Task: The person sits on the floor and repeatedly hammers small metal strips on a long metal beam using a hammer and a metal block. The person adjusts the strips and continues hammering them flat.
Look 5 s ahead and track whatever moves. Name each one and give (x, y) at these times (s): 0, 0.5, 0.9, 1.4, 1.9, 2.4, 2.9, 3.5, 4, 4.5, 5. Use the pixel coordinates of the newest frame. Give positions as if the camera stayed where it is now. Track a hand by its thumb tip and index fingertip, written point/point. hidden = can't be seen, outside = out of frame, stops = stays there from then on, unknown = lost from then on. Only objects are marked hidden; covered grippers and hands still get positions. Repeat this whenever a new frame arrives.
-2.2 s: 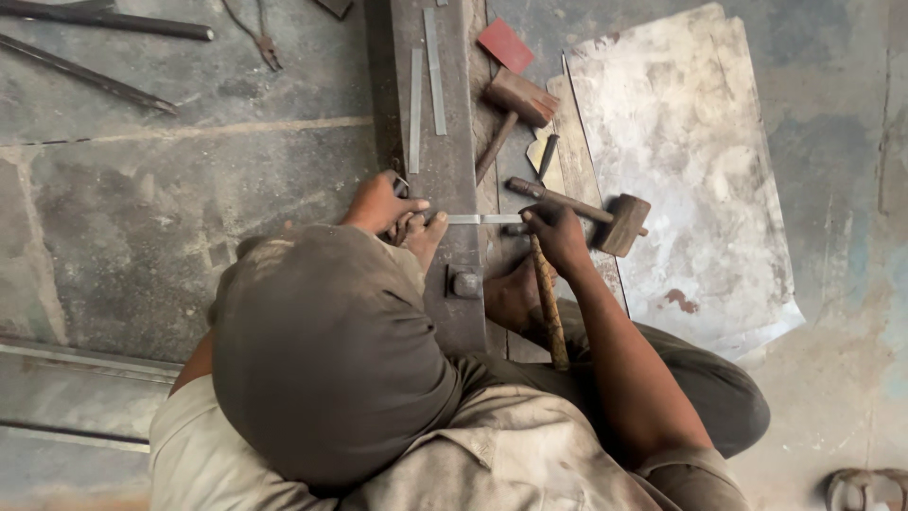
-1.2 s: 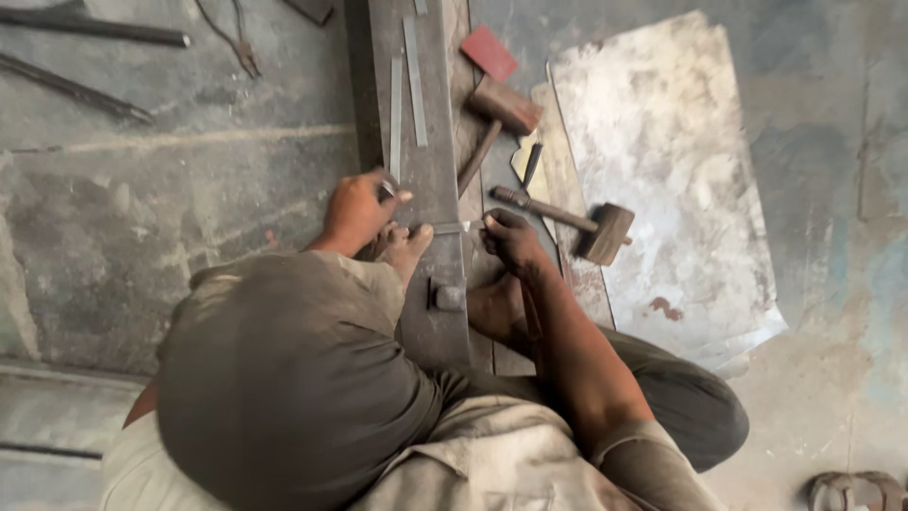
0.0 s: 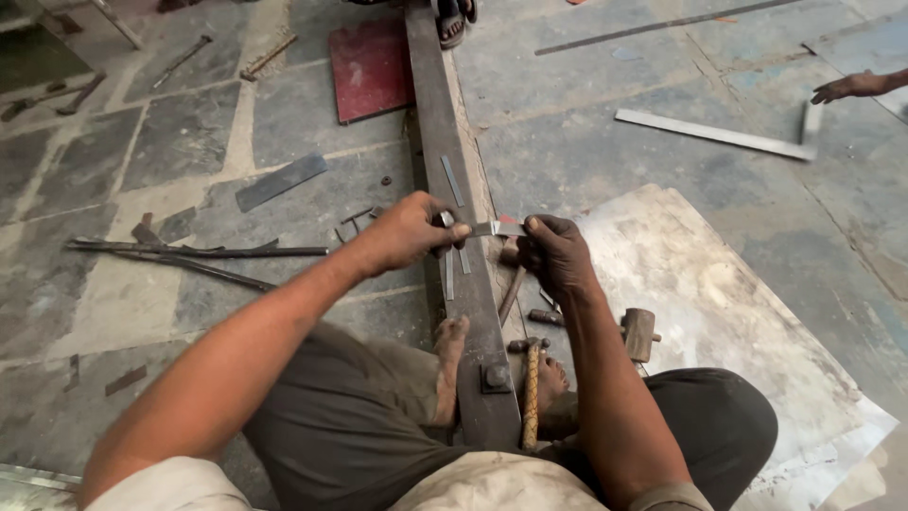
hammer with yellow patterned handle: (532, 386) (532, 386) (532, 386) (532, 386) (532, 386) (532, 386) (532, 386) (528, 378) (526, 308) (506, 316) (507, 307)
small metal strip: (491, 229) (511, 261) (504, 274) (479, 272) (481, 276) (456, 288) (465, 318) (469, 328) stops
small metal strip: hidden hidden hidden hidden hidden (493, 266) (486, 298) (478, 329) stops
small steel chisel block: (444, 220) (452, 281) (447, 311) (440, 300) (441, 302) (435, 307) (449, 322) (464, 339) hidden hidden hidden
left hand: (471, 230)/(462, 239) (476, 288)/(477, 288) (469, 325)/(477, 320) (460, 310)/(461, 311) (458, 311)/(469, 306) (451, 306)/(446, 306) (478, 334)/(456, 332) (487, 347)/(465, 351) (490, 339)/(448, 332) (494, 349)/(468, 358) (494, 344)/(470, 354)
right hand: (532, 219)/(530, 235) (540, 260)/(543, 269) (539, 270)/(551, 296) (498, 279)/(507, 291) (488, 272)/(495, 295) (498, 281)/(498, 302) (497, 346)/(503, 344) (535, 371)/(558, 371) (537, 325)/(553, 324) (529, 351)/(535, 333) (535, 345)/(539, 330)

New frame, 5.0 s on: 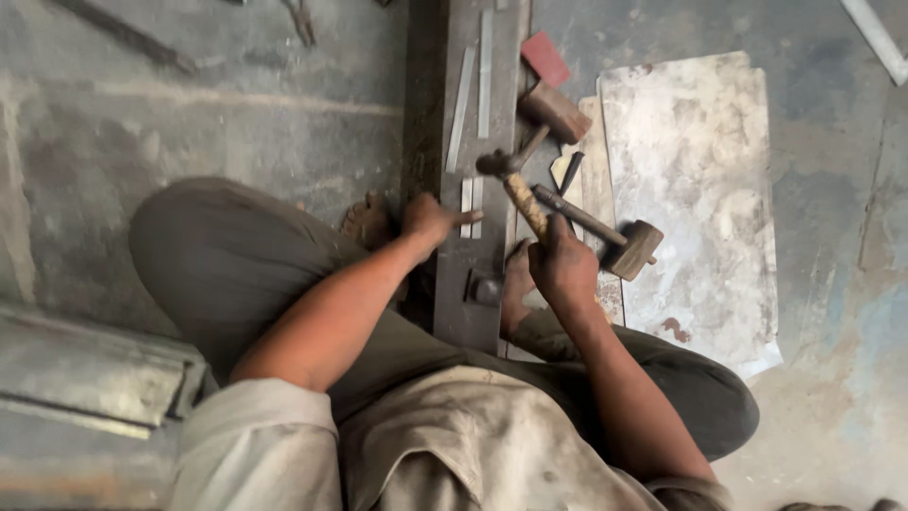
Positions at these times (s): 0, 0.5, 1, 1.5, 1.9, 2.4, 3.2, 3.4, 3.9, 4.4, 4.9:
hammer with yellow patterned handle: (539, 224) (532, 226) (538, 236) (543, 258) (544, 231) (513, 242) (517, 250) (523, 256) (545, 255) stops
small metal strip: (467, 207) (464, 208) (464, 212) (453, 202) (446, 199) (447, 208) (448, 207) (463, 207) (466, 208) (474, 174) (473, 171)
small metal strip: (477, 207) (475, 208) (475, 214) (465, 206) (459, 203) (459, 215) (462, 209) (474, 207) (477, 211) (484, 178) (483, 175)
small steel chisel block: hidden hidden hidden hidden hidden (395, 227) (395, 230) (395, 212) (395, 164) (427, 151) (420, 198)
left hand: (480, 217)/(444, 215) (477, 219)/(445, 226) (474, 216)/(446, 219) (459, 198)/(435, 198) (458, 196)/(435, 187) (438, 205)/(426, 199) (434, 204)/(421, 200) (449, 206)/(431, 192) (423, 156)/(400, 163) (445, 157)/(428, 151) (445, 212)/(425, 205)
right hand: (535, 245)/(547, 231) (529, 241)/(541, 225) (534, 247)/(543, 231) (534, 247)/(529, 251) (523, 240)/(542, 200) (509, 255)/(502, 210) (523, 228)/(528, 229) (518, 249)/(526, 252) (513, 222)/(527, 201) (483, 213)/(471, 186) (479, 219)/(471, 195)

